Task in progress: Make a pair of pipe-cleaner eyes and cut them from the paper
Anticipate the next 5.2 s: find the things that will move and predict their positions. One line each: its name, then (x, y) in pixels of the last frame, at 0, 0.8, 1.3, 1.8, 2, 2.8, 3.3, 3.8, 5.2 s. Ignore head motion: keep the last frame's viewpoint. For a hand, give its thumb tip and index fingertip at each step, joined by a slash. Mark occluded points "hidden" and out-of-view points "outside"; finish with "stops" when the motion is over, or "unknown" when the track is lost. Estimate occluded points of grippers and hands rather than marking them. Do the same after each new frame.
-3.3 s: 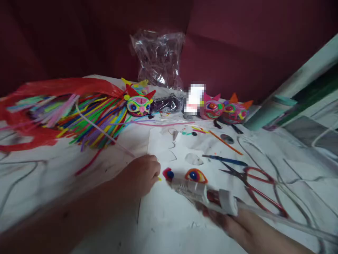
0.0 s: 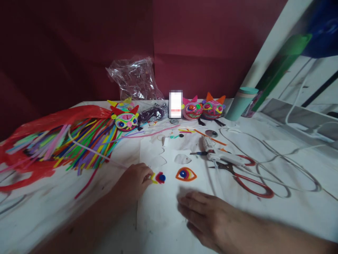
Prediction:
left hand: (148, 180)/(151, 180) (150, 179)/(155, 177) (150, 180)/(155, 180) (155, 180)/(156, 181) (150, 179)/(156, 174) (150, 177)/(154, 180) (156, 178)/(160, 179) (156, 179)/(161, 179) (153, 174)/(160, 177)

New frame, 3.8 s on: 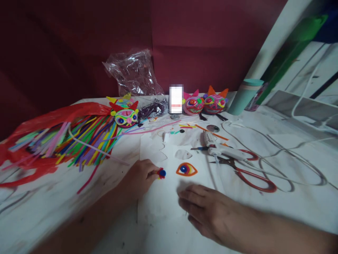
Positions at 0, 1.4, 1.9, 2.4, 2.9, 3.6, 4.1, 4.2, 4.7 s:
left hand: (156, 175)/(161, 174) (152, 170)/(160, 172) (151, 172)/(161, 173) (152, 171)/(161, 172) (154, 172)/(158, 176) (155, 172)/(154, 178) (155, 172)/(156, 177) (155, 173)/(156, 177) (147, 166)/(157, 169)
right hand: (188, 217)/(179, 209) (188, 218)/(178, 212) (188, 218)/(177, 210) (189, 218)/(178, 210) (189, 217)/(179, 210) (201, 202)/(188, 195) (225, 154)/(219, 151) (224, 152)/(219, 149) (226, 150)/(217, 145)

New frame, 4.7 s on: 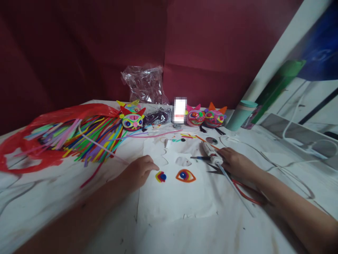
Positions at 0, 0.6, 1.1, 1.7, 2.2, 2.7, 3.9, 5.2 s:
white hot glue gun: (213, 155) (215, 155) (215, 156) (215, 154) (226, 161) stops
short white pipe-cleaner piece: hidden hidden hidden (127, 165) (159, 163) (168, 184) (169, 183) (167, 186)
left hand: (150, 168)/(159, 172) (150, 168)/(156, 170) (125, 141)/(126, 146) (123, 164)/(123, 170) (156, 155)/(155, 161) (173, 178)/(168, 183) (169, 177)/(166, 187) (166, 179)/(162, 186)
right hand: (223, 161)/(215, 156) (225, 161)/(216, 152) (230, 160)/(218, 152) (213, 158)/(207, 155) (170, 176)/(168, 176) (169, 183)/(173, 193) (173, 188)/(174, 195) (175, 187)/(175, 194)

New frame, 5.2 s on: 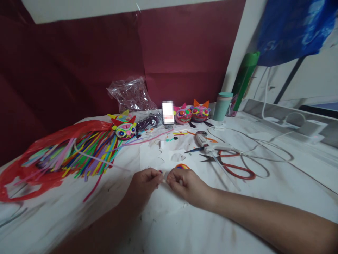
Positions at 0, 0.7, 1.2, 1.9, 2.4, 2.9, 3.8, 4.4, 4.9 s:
white hot glue gun: (208, 147) (208, 147) (208, 147) (208, 147) (207, 146) (216, 132) (176, 165) (174, 166) (173, 166)
short white pipe-cleaner piece: (164, 181) (163, 182) (163, 180) (147, 171) (151, 169) (148, 164) (150, 169) stops
left hand: (161, 174)/(160, 182) (162, 178)/(159, 183) (162, 173)/(160, 183) (147, 165)/(146, 171) (148, 164)/(148, 169) (146, 160)/(147, 166) (147, 170)/(148, 176) stops
right hand: (171, 180)/(172, 186) (168, 185)/(173, 191) (172, 185)/(173, 189) (217, 131)/(215, 131) (217, 148)/(211, 144) (215, 135)/(208, 141) (180, 174)/(183, 184) (178, 177)/(183, 186) (176, 177)/(178, 184)

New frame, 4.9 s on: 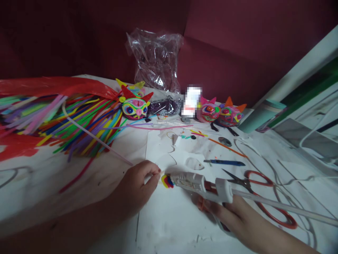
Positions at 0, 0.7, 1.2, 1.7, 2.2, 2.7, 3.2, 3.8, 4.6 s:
white hot glue gun: (206, 186) (212, 182) (215, 181) (202, 197) (202, 198) (201, 197) (201, 198) (202, 197) (253, 200)
right hand: (202, 201)/(199, 207) (208, 192)/(200, 203) (211, 193)/(199, 203) (202, 213)/(190, 206) (202, 214)/(191, 209) (202, 215)/(189, 203) (204, 215)/(198, 217) (203, 213)/(196, 214) (239, 217)/(224, 227)

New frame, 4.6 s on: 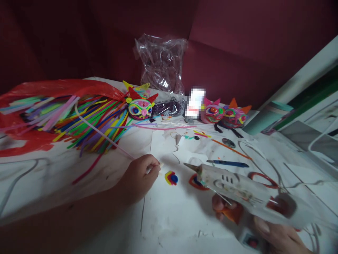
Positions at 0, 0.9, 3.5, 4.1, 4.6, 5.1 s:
white hot glue gun: (254, 196) (213, 201) hidden (225, 160) (238, 164) (238, 164)
short white pipe-cleaner piece: (161, 166) (162, 166) (163, 166) (163, 171) (162, 176) (164, 175)
left hand: (158, 167)/(159, 172) (159, 168)/(159, 173) (162, 167)/(159, 172) (159, 170)/(156, 179) (157, 178)/(161, 177) (160, 175)/(166, 174)
right hand: (240, 213)/(225, 223) (216, 218)/(206, 215) unknown

